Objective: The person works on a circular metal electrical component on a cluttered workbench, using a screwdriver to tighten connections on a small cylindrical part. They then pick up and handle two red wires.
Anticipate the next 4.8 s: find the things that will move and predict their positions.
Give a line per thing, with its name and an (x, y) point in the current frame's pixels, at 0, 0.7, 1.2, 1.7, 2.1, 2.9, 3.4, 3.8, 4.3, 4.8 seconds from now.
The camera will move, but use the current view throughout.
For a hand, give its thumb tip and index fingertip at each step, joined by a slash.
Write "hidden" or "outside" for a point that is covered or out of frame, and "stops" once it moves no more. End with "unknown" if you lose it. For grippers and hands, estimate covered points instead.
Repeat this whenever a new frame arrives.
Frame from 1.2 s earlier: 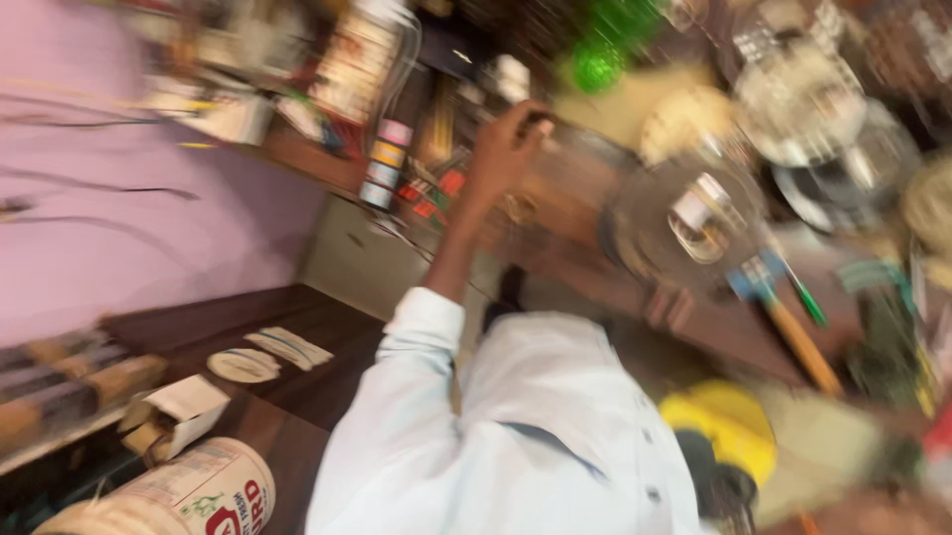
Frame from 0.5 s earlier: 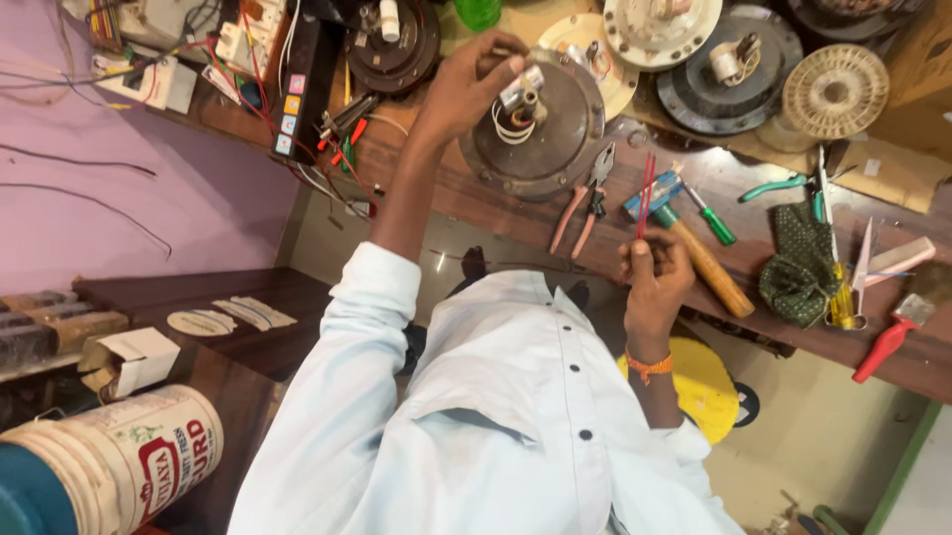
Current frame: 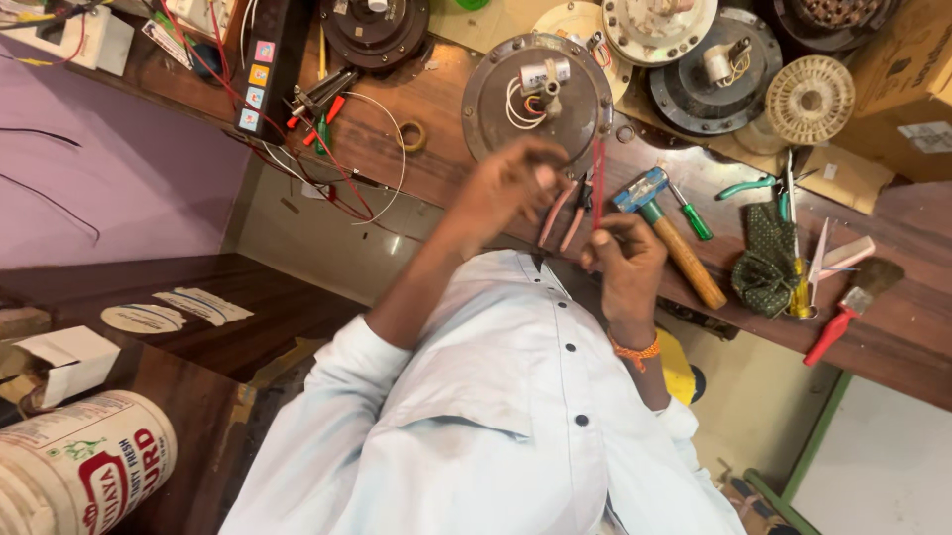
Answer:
red test wire: (597, 201) (558, 175) (550, 168) (550, 169) (546, 167) (538, 166) (541, 165) stops
red test wire: (602, 201) (643, 176) (654, 174) (657, 170) (650, 169) (606, 163) (595, 174) (594, 173) (585, 177) (577, 176)
left hand: (553, 174)/(561, 159) (556, 175)/(562, 183) (546, 169)/(550, 178) (546, 173)/(549, 183) (542, 171)/(545, 181) (534, 169)/(538, 179) (535, 170)/(539, 180) (534, 171)/(538, 180) (539, 171)/(542, 180) (542, 169)/(545, 178)
right hand: (596, 228)/(598, 227) (630, 197)/(634, 195) (643, 195)/(645, 192) (644, 196)/(645, 195) (633, 198)/(637, 195) (612, 176)/(616, 164) (600, 187)/(602, 173) (598, 186)/(599, 174) (589, 190)/(589, 176) (580, 190)/(581, 176)

